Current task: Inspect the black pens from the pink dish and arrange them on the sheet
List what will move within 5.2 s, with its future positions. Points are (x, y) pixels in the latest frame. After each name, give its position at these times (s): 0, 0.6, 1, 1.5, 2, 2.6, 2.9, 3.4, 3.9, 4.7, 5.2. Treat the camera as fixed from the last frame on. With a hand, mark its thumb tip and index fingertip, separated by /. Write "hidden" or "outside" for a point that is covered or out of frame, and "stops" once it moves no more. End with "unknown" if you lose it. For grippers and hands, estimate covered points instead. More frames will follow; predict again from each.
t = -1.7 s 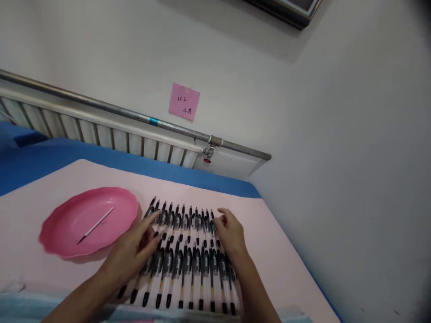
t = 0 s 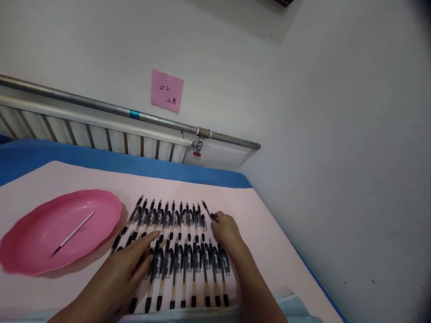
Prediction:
black gel pen: (207, 210) (207, 210) (207, 210) (208, 210) (186, 205) (140, 245) (143, 242) (146, 244) (146, 244) (72, 214) (71, 222)
clear and black pen cap: (214, 217) (216, 215) (156, 241) (147, 242) (134, 228) (120, 221) (123, 222) (134, 230) (136, 231) (87, 203) (90, 207)
left hand: (151, 253)/(160, 231) (154, 253)/(160, 234) (158, 244)/(163, 237) (151, 237)/(148, 238) (130, 225)/(135, 223) (112, 216)/(117, 214) (120, 216)/(126, 220) (136, 225)/(139, 228) (142, 227)/(146, 229) (74, 218)/(73, 222) unknown
right hand: (216, 221)/(214, 220) (214, 215)/(212, 216) (157, 250)/(147, 245) (213, 217)/(209, 214) (195, 218)/(188, 214) (155, 253)/(144, 246) (154, 247)/(146, 249) (149, 249)/(146, 253) (149, 247)/(143, 249) (204, 212)/(201, 214) (209, 221)/(206, 219)

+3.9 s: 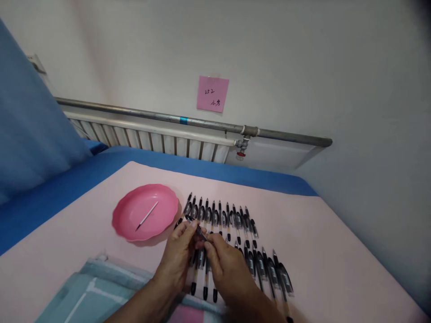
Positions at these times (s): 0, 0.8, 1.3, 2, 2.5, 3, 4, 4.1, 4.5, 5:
black gel pen: (204, 238) (147, 202) (147, 208) (146, 217) stops
black gel pen: (251, 226) (251, 226) (251, 226) (251, 226) (251, 226) (252, 221) (203, 248) (202, 248) (202, 247) (203, 242)
clear and black pen cap: (193, 224) (154, 195) (156, 199) (160, 205) stops
clear and black pen cap: (255, 228) (255, 228) (256, 227) (228, 233) (206, 240) (208, 243) (180, 213) stops
left hand: (201, 222)/(204, 225) (150, 205)/(148, 209) unknown
right hand: (208, 242)/(201, 242) (259, 218)/(254, 219) (262, 229)/(257, 225) (233, 232)/(234, 228) (247, 223)/(246, 226) (257, 232)/(253, 225) (214, 256)/(202, 250) (214, 256)/(202, 251) (215, 256)/(202, 250) (215, 251)/(204, 246)

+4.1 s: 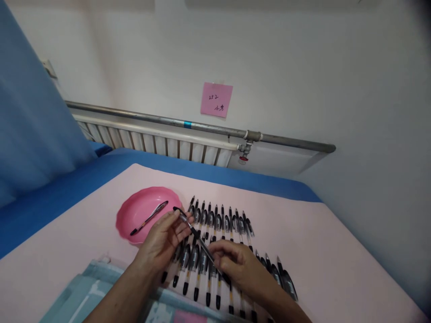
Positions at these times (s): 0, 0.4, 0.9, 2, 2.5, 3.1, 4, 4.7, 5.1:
black gel pen: (207, 252) (207, 251) (208, 246) (206, 242) (156, 201) (156, 211) (149, 217) stops
black gel pen: (247, 230) (247, 230) (247, 230) (247, 230) (247, 230) (247, 230) (247, 230) (256, 219) (213, 240)
clear and black pen cap: (182, 215) (182, 215) (184, 216) (196, 226) (162, 189) (163, 205) stops
clear and black pen cap: (251, 227) (251, 227) (251, 227) (251, 227) (251, 227) (250, 228) (207, 241) (200, 237) (185, 218)
left hand: (181, 212)/(183, 211) (181, 211)/(181, 212) (184, 213)/(183, 214) (204, 226)/(205, 231) (163, 204)/(164, 206) (160, 214)/(157, 216) (209, 236)/(208, 234) (200, 231)/(201, 226) (182, 216)/(184, 213)
right hand: (217, 261)/(205, 255) (218, 261)/(205, 254) (219, 256)/(207, 250) (210, 247)/(201, 241) (226, 232)/(222, 229) (256, 233)/(252, 231) (217, 246)/(216, 246) (258, 225)/(254, 220) (223, 247)/(216, 244)

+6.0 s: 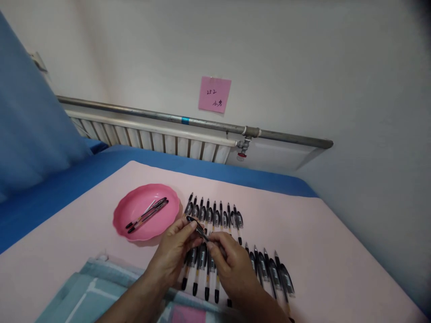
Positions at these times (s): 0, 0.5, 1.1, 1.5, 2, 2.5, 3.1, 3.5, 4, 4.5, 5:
black gel pen: (208, 240) (208, 240) (154, 202) (153, 211) (150, 212) (146, 213) stops
black gel pen: (238, 224) (238, 224) (238, 224) (238, 224) (238, 224) (238, 224) (238, 224) (238, 224) (245, 216) (202, 240) (202, 238)
clear and black pen cap: (195, 224) (198, 227) (146, 184) (160, 204) stops
clear and black pen cap: (240, 220) (240, 220) (240, 220) (240, 220) (241, 220) (244, 221) (205, 234) (205, 235) (199, 231) (175, 210) (182, 216)
left hand: (197, 221)/(196, 222) (201, 224)/(196, 230) (160, 196)/(162, 195) (157, 213)/(155, 216) unknown
right hand: (211, 242)/(206, 243) (212, 246)/(207, 249) (219, 232)/(215, 228) (253, 218)/(249, 218) (243, 223)/(242, 222) (250, 226)/(245, 224) (212, 247)/(208, 245) (244, 229)/(240, 226) (247, 223)/(241, 218) (219, 248)/(206, 241) (213, 244)/(203, 242)

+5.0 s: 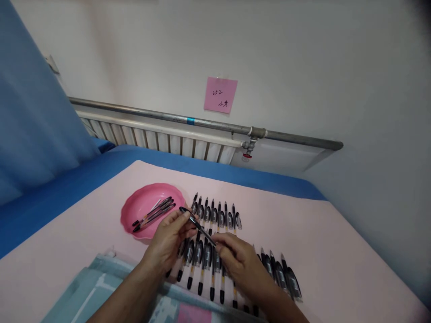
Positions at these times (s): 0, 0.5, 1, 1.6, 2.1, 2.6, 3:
black gel pen: (209, 238) (211, 239) (207, 233) (161, 208) (165, 208) (157, 217) (157, 217)
clear and black pen cap: (189, 215) (197, 223) (194, 216) (167, 200) (169, 203) stops
clear and black pen cap: (238, 221) (238, 221) (238, 221) (238, 221) (241, 220) (207, 230) (202, 227)
left hand: (192, 213)/(190, 214) (200, 219)/(199, 224) (203, 218)/(203, 218) (164, 210)/(162, 215) (171, 212)/(170, 210) (215, 234)/(216, 233) (210, 228)/(210, 229)
right hand: (219, 245)/(209, 242) (215, 246)/(209, 249) (211, 243)/(205, 245) (249, 222)/(245, 224) (245, 225)/(241, 220) (215, 240)/(212, 238) (237, 225)/(236, 222)

